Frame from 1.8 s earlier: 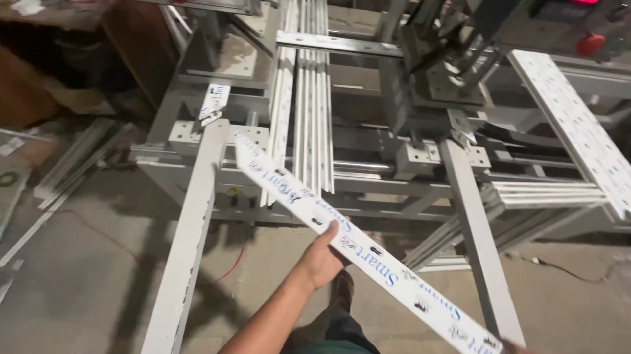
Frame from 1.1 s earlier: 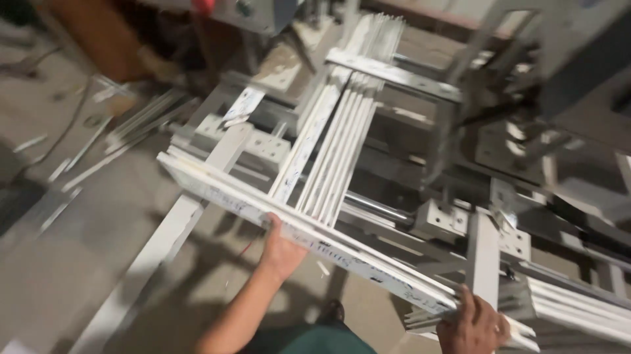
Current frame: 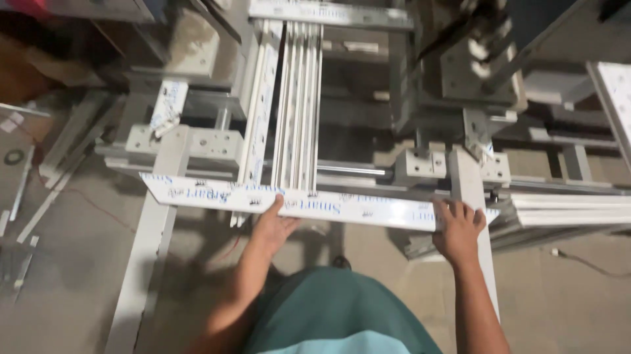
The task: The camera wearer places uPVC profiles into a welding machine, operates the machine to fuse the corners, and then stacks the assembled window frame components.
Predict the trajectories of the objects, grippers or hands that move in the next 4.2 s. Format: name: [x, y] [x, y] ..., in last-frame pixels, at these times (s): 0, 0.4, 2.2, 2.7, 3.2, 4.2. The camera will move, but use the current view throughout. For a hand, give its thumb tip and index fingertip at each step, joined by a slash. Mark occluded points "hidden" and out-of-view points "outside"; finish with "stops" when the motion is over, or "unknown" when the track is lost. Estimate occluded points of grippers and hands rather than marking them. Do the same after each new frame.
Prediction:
straight white uPVC profile: [320, 206] [298, 182] hidden hidden [376, 137] [376, 137]
thin metal blade: hidden hidden [287, 187] [296, 174] [344, 251] outside
left hand: [278, 197]/[286, 196] [265, 179]/[275, 185] unknown
right hand: [438, 235]/[436, 200] [427, 204]/[426, 166] [293, 188]/[294, 186] [302, 180]/[304, 177] [348, 262]/[344, 262] outside

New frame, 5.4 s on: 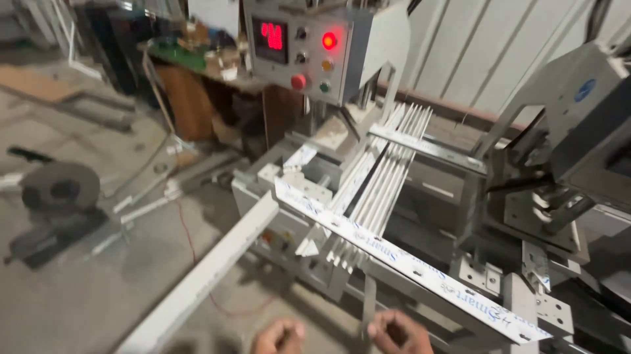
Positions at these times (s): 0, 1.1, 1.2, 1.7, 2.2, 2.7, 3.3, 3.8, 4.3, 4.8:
straight white uPVC profile: [404, 262] [404, 262] [404, 262] [404, 262] [404, 262] [404, 262] [351, 227] [344, 215] stops
thin metal blade: [370, 303] [349, 194] [369, 193] hidden hidden hidden hidden hidden hidden hidden
left hand: [295, 331]/[295, 332] [274, 209]/[253, 204] [272, 202]/[255, 201] [250, 208]/[240, 203] [254, 202]/[247, 193] [266, 204]/[253, 198] [274, 184]/[255, 177] [320, 212]/[325, 189] [314, 203]/[320, 190] [317, 203]/[319, 191]
right hand: [372, 328]/[376, 328] [353, 201]/[353, 200] [374, 200]/[374, 199] [388, 204]/[387, 204] [379, 230]/[379, 232] [393, 229]/[395, 230] [382, 247]/[403, 227] [388, 250]/[402, 233] [380, 243]/[395, 226] [381, 242]/[393, 226]

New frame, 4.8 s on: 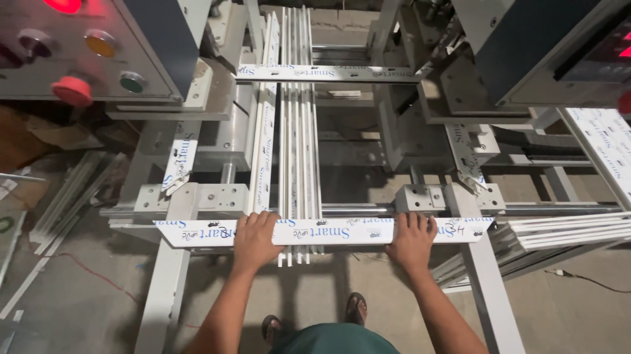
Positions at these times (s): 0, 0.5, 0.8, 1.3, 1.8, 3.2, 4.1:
straight white uPVC profile: [325, 231] [324, 221] [323, 197] [317, 54] [309, 52] [304, 61] [340, 55]
U-shaped welded uPVC frame: [325, 73] [325, 73] [325, 73] [325, 73] [325, 73] [325, 73] [323, 178]
left hand: [284, 237]/[277, 219] [284, 231]/[278, 213] [281, 207]/[279, 187] [287, 82]/[280, 55] [276, 73]/[273, 58] [263, 85]/[260, 59] [232, 193]/[241, 181]
right hand: [390, 242]/[398, 216] [383, 232]/[384, 204] [372, 207]/[369, 185] [350, 72]/[353, 53] [337, 68]/[333, 44] [320, 79]/[319, 50] [350, 198]/[343, 162]

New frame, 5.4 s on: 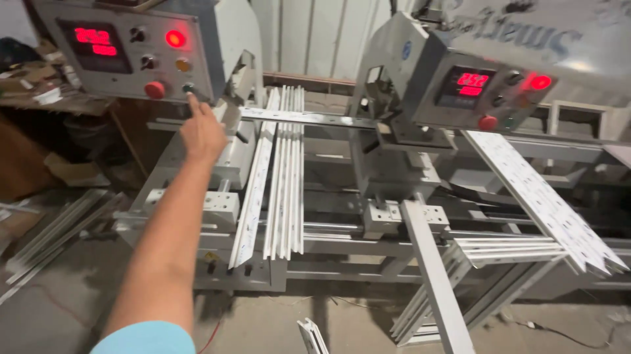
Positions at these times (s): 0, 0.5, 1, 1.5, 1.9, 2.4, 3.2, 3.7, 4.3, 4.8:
U-shaped welded uPVC frame: hidden hidden outside outside [285, 266] [266, 288] [286, 279] [289, 275] [290, 267] [289, 262]
left hand: [224, 128]/[201, 108] [305, 261]/[294, 254] outside outside/[256, 335] [207, 265]/[209, 236] [199, 271]/[197, 241] [218, 272]/[211, 240] [152, 268]/[125, 264] [166, 258]/[148, 266] [174, 260]/[151, 265]

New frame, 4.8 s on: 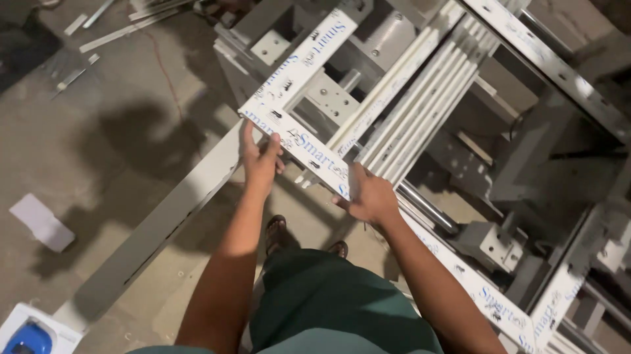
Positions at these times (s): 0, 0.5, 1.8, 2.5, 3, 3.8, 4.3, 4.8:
U-shaped welded uPVC frame: [380, 211] [386, 211] [380, 209] [374, 202] [370, 202] [381, 200] [400, 245] [405, 262]
small cream spacer block: hidden hidden hidden hidden hidden [260, 163] [412, 231] [480, 298]
left hand: [278, 137]/[254, 119] [289, 133]/[265, 116] [299, 130]/[274, 120] [292, 132]/[265, 112] [289, 134]/[262, 113] [265, 169]/[254, 162] [401, 244]/[418, 235] [456, 334]/[473, 300]
right hand: [333, 202]/[354, 166] [336, 198]/[359, 168] [337, 190]/[368, 164] [335, 189]/[367, 166] [333, 190]/[364, 163] [335, 190]/[361, 163] [452, 295]/[495, 315] [482, 348]/outside

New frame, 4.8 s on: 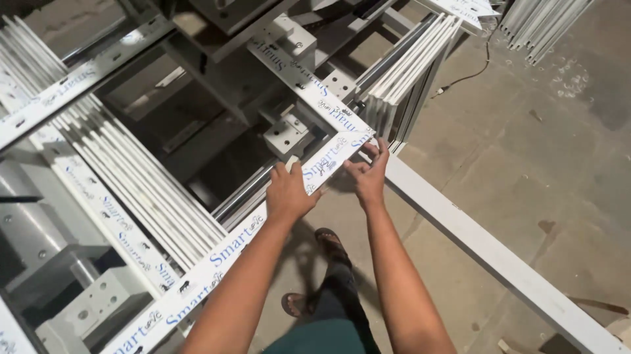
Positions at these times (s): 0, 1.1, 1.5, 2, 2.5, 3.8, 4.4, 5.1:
U-shaped welded uPVC frame: [242, 236] [233, 251] [214, 276] [199, 293] [227, 258] [291, 211] stops
small cream spacer block: [292, 163] [285, 157] [270, 171] [188, 240] outside [205, 253] [216, 254] [272, 248]
small cream spacer block: hidden [391, 231] [332, 183] [227, 187] [225, 216] [201, 237] [221, 245] [282, 257]
left hand: [322, 193]/[295, 169] [317, 184]/[289, 158] [304, 196]/[276, 175] [204, 241]/[174, 229] [152, 342]/[159, 341] [198, 254]/[201, 232] [216, 253]/[218, 238] [277, 243]/[286, 230]
right hand: [347, 163]/[381, 138] [379, 232]/[387, 231] [324, 191]/[327, 180] [218, 183]/[215, 171] [222, 220]/[211, 199] [212, 253]/[184, 227] [219, 260]/[193, 230] [314, 271]/[322, 227]

